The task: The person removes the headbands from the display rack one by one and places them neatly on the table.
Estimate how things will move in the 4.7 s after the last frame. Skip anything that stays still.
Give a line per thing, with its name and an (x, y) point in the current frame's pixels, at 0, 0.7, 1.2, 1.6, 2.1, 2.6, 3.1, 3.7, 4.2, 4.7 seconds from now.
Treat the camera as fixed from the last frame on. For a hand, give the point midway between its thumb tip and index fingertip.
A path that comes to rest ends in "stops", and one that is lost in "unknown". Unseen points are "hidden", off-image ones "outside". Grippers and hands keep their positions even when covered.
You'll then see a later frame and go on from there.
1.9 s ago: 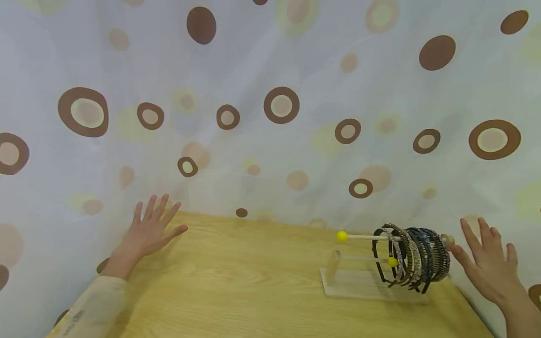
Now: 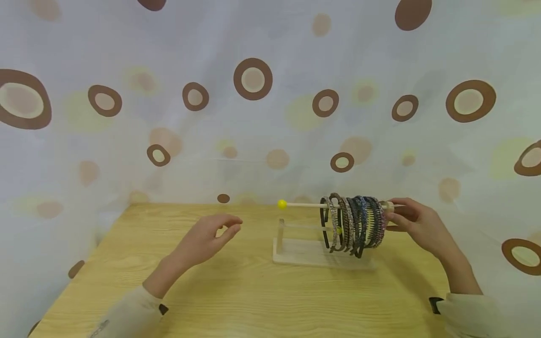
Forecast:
wooden display rack with yellow knobs: (326, 236) (296, 230) (290, 230) stops
black toothed headband with silver beads: (328, 223) (296, 218) (289, 215) (289, 205) (282, 185) (267, 168) (227, 158) (178, 186) (158, 203) (146, 214)
dark toothed headband with bronze beads: (336, 223) (305, 216) (299, 215) stops
black toothed headband with pale rhinestones: (345, 225) (312, 219) (306, 217) stops
black toothed headband with dark beads: (352, 226) (318, 219) (312, 218) stops
charcoal toothed headband: (358, 228) (323, 222) (316, 221) stops
left hand: (249, 224) (299, 215) (296, 212) (293, 209) (284, 195) (259, 175) (211, 160) (165, 178) (148, 192) (138, 207)
right hand: (387, 207) (354, 202) (346, 201) stops

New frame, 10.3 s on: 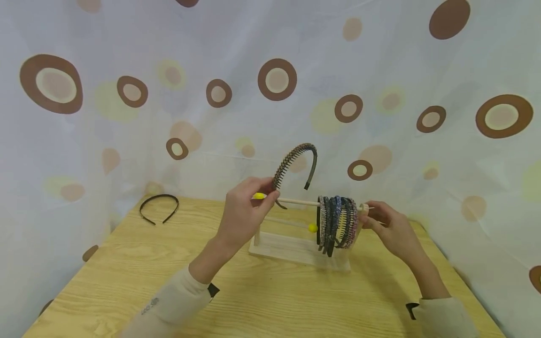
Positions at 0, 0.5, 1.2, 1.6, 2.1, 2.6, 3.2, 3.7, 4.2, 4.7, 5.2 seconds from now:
dark toothed headband with bronze beads: (296, 175) (281, 174) (210, 215) (182, 217) (159, 238) (145, 242) stops
left hand: (285, 190) (256, 175) (200, 195) (174, 200) (153, 224) (139, 231) (154, 212) (232, 210) (306, 226) (326, 229) (329, 239)

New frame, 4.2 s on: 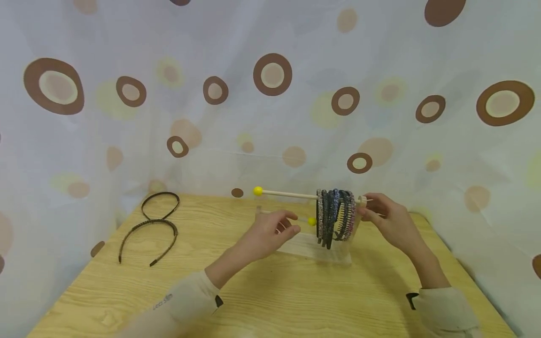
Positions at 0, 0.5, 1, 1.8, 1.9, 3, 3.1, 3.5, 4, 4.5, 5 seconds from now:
black toothed headband with pale rhinestones: (320, 217) (320, 217) (320, 218) (300, 212) (300, 209) (295, 183) (293, 180) (267, 163) (233, 151) (211, 187) (201, 204)
left hand: (304, 220) (323, 223) (326, 232) (309, 221) (307, 218) (282, 182) (279, 177) (256, 162) (222, 153) (203, 178) (195, 195)

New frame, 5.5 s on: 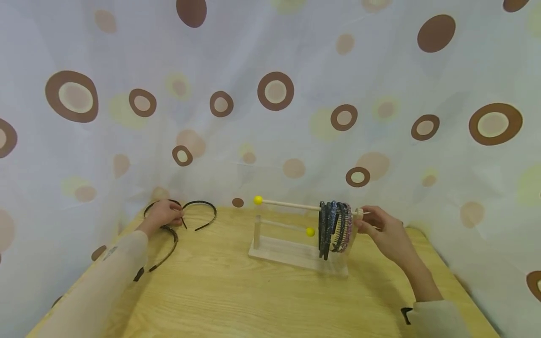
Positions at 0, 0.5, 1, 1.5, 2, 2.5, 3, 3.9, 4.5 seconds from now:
black toothed headband with dark beads: (322, 229) (322, 229) (322, 229) (322, 229) (322, 229) (316, 224) (313, 209) (295, 185) (273, 172)
left hand: (193, 209) (198, 204) (266, 225) (325, 228) (331, 227) (325, 225) (319, 215) (285, 181) (260, 168)

